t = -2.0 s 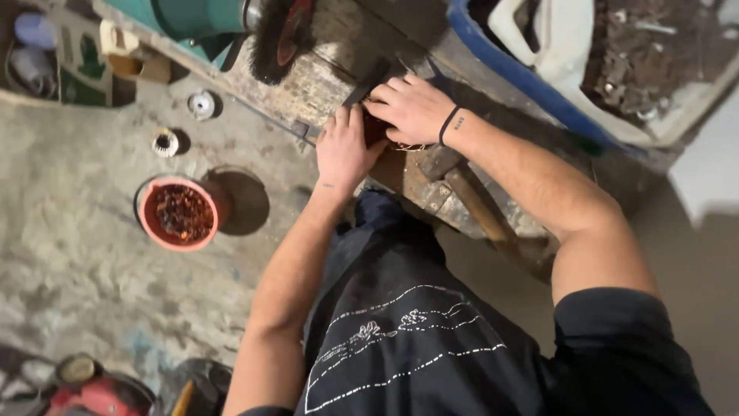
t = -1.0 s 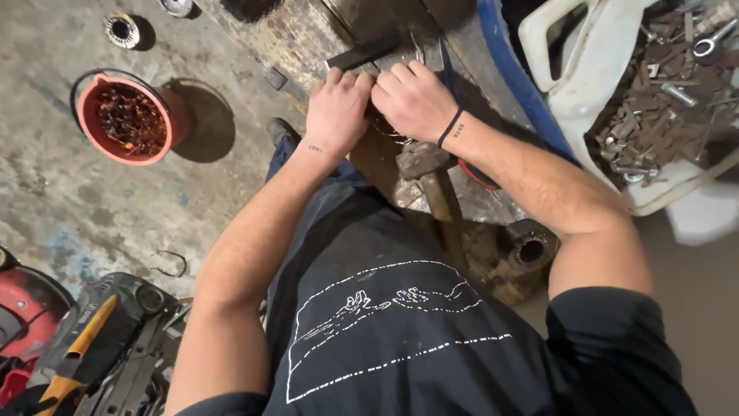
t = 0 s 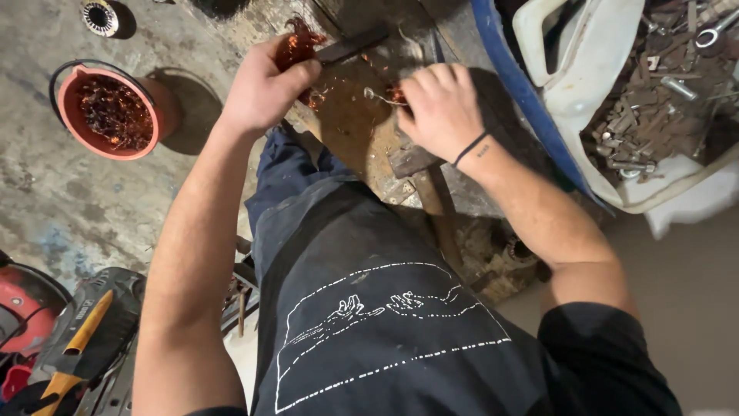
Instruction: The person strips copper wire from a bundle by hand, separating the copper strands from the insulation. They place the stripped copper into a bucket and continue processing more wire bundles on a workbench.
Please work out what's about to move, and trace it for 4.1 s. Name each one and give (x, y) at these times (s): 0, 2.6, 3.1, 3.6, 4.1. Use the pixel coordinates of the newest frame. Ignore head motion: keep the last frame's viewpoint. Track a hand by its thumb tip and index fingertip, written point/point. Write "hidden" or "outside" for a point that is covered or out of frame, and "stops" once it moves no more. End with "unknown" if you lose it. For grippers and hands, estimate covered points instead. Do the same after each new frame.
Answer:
copper coil bundle tied with string: (396, 95) hidden hidden hidden (371, 74)
small hank of copper strands: (299, 44) (356, 111) (356, 105) (365, 93) (385, 80)
left hand: (317, 69)/(319, 63) (359, 124)/(355, 112) unknown
right hand: (399, 114)/(407, 85) (381, 101)/(377, 99) (370, 107)/(377, 137) (380, 80)/(383, 130) (395, 92)/(393, 128)

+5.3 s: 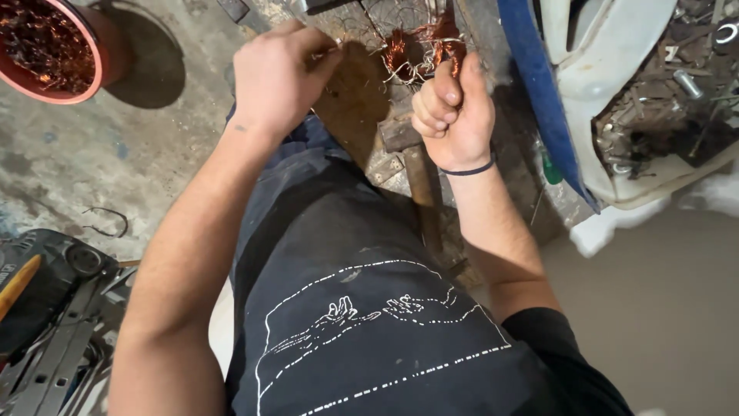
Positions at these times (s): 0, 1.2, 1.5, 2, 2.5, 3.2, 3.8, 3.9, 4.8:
small hank of copper strands: (450, 49) (446, 34) (446, 36) (439, 42) (435, 44) (505, 45) (450, 38) (440, 34) (247, 127)
left hand: (336, 51)/(328, 45) (432, 44)/(422, 27) (414, 57)/(408, 46) (431, 73)/(422, 66) (420, 65)/(418, 56) (360, 72)/(355, 63) (161, 103)/(162, 97) (129, 88)/(131, 85) outside
right hand: (479, 56)/(457, 101) (470, 61)/(439, 97) (465, 68)/(437, 101) (454, 74)/(429, 99) (440, 80)/(415, 70) (504, 64)/(475, 90) (458, 69)/(439, 99) (446, 72)/(432, 103) (243, 156)/(260, 154)

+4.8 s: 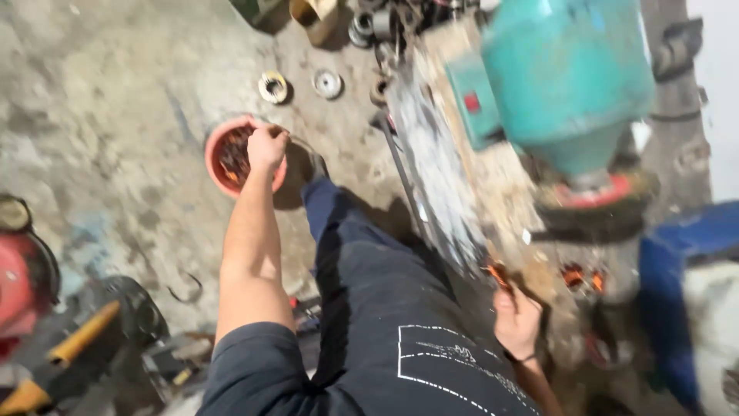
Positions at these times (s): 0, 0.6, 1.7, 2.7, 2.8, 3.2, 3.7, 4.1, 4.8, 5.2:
copper coil bundle tied with string: (583, 278) (583, 278) (583, 278) (583, 278) (583, 278) (583, 278) (583, 278) (570, 307) stops
small hank of copper strands: (499, 276) (421, 251) (298, 235) (259, 174) hidden hidden hidden hidden hidden hidden
left hand: (287, 132)/(285, 130) (385, 216)/(395, 200) (301, 232)/(294, 229) (269, 182)/(256, 170) (274, 178)/(264, 169) (312, 200)/(309, 197) (444, 258)/(442, 245) (582, 322)/(606, 316) (565, 320)/(581, 316) (577, 330)/(579, 316)
right hand: (497, 295)/(497, 295) (425, 271)/(445, 273) (300, 243)/(315, 241) (433, 240)/(443, 233) (439, 253)/(450, 247) (458, 290)/(460, 282) (582, 336)/(593, 330) (574, 333)/(591, 320) (600, 327)/(603, 325) (603, 330)/(608, 327)

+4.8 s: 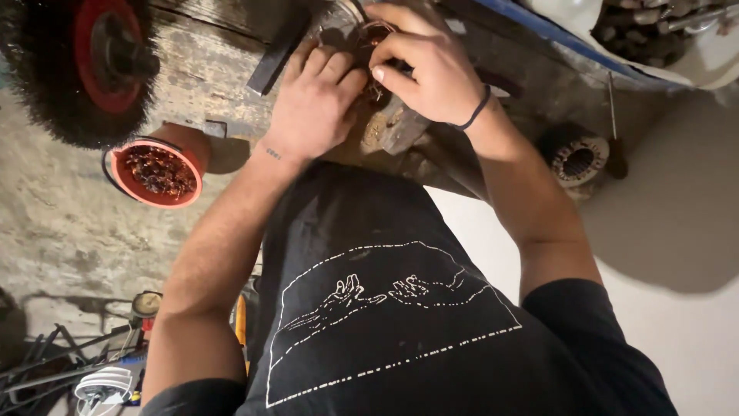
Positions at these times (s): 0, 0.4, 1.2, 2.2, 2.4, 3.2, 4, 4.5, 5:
copper coil bundle tied with string: (372, 60) (369, 65) (361, 89) (245, 119) stops
insulated lead wires with connector: (352, 16) (352, 16) hidden (359, 27) (334, 90) (261, 70) (270, 116) (104, 236) hidden
left hand: (353, 104)/(360, 78) (369, 102)/(359, 82) (341, 74)/(353, 57) (375, 65)/outside (320, 56)/(332, 36) (253, 101)/(262, 81) (256, 136)/(266, 122) (102, 241)/(108, 235) unknown
right hand: (378, 71)/(381, 61) (383, 70)/(384, 59) (382, 81)/(385, 58) (412, 71)/(416, 58) (358, 109)/(356, 96) unknown

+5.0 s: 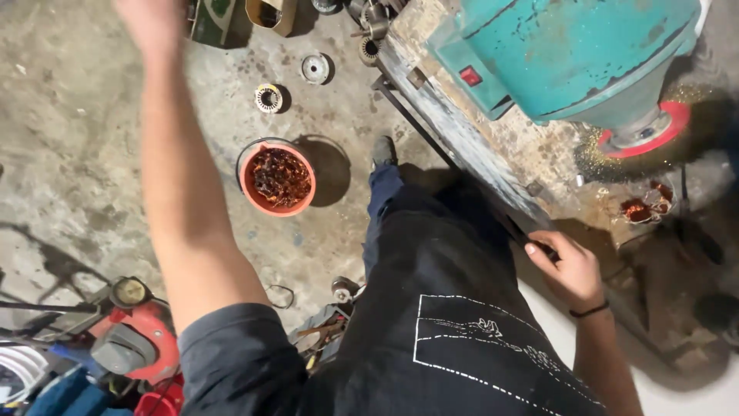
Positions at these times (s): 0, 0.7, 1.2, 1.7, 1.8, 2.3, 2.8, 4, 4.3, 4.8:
copper coil bundle tied with string: (645, 205) (645, 205) (645, 205) (645, 205) (645, 205) (622, 198) (619, 183) (628, 200) (604, 201) (611, 189)
dark flat metal chisel: outside outside (619, 183) (639, 176) (629, 162) hidden hidden hidden hidden hidden
wooden-handled lump hammer: hidden (634, 265) (631, 275) (643, 283) (617, 260) stops
right hand: (530, 246)/(536, 233) (617, 267)/(638, 257) (603, 290)/(629, 276) (617, 303)/(629, 284) (630, 295)/(641, 280) (618, 210)/(630, 193) (621, 201)/(626, 199) (622, 214)/(629, 204) (600, 217)/(611, 212) (602, 221)/(609, 219)

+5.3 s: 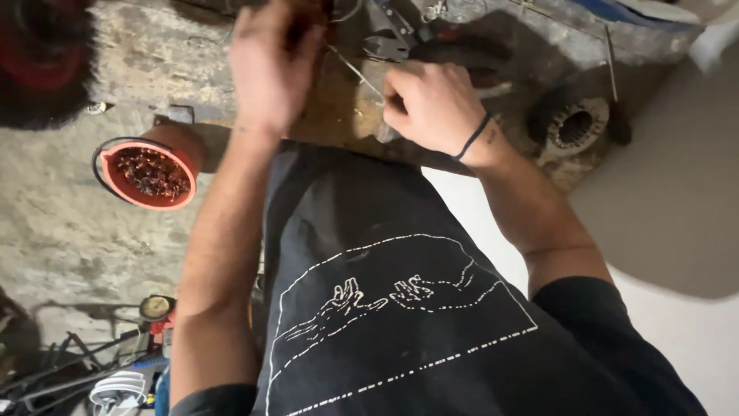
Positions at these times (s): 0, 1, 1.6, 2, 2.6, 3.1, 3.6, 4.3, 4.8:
copper coil bundle tied with string: (307, 23) (327, 18) (306, 42) (311, 37) (282, 41) stops
white binding string: (356, 72) (346, 102) (251, 66) (326, 75) (300, 118) (260, 124) (296, 129) hidden hidden
left hand: (315, 38)/(313, 18) (339, 110)/(330, 36) (252, 73)/(258, 54) (327, 71)/(308, 22) (310, 115)/(327, 109) (272, 131)/(287, 125) (298, 140)/(332, 106) (251, 65)/(236, 18) (234, 55)/(236, 38)
right hand: (388, 102)/(394, 94) (372, 87)/(376, 81) (339, 44)/(340, 31) (377, 65)/(384, 59) (329, 92)/(323, 75) (347, 40)/(353, 36) (315, 152)/(319, 143) (359, 86)/(357, 56) (367, 91)/(360, 61)

